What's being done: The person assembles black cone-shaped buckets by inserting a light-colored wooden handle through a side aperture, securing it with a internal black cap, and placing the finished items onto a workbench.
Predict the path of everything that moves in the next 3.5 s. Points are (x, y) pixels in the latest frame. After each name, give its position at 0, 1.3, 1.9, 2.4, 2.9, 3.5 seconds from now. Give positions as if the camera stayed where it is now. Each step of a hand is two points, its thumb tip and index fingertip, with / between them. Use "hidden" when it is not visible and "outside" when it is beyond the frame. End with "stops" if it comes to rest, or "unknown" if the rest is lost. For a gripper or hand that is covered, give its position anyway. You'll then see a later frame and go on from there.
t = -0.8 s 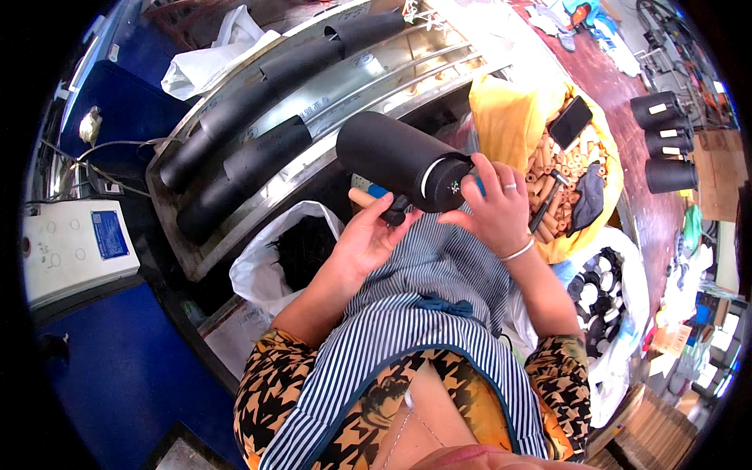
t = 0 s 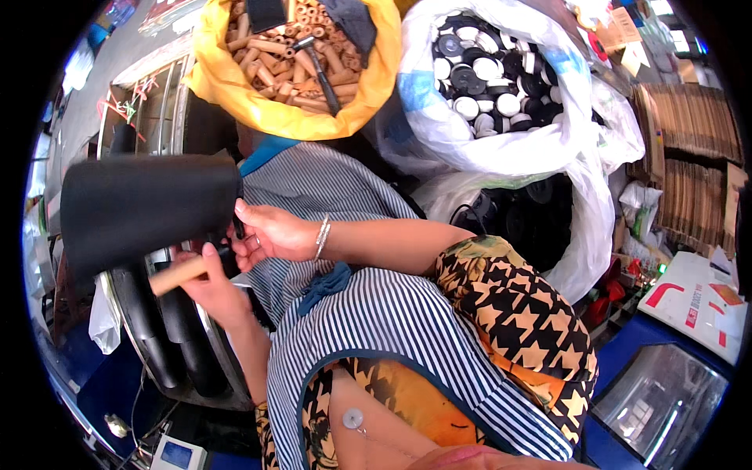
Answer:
black cone-shaped jug with wooden handle: (153, 211) (280, 228) (248, 268) (218, 200) (298, 220) outside
round black base cap: hidden (310, 134) (308, 209) hidden hidden hidden
left hand: (203, 248)/(186, 241) (221, 288)/(201, 278) (177, 234)/(190, 230) (225, 278)/(219, 272) (267, 211)/(262, 184) (278, 174)/(272, 167)
right hand: (238, 203)/(230, 239) (339, 163)/(320, 124) (378, 299)/(317, 263) (278, 105)/(253, 127) (282, 201)/(288, 189) outside

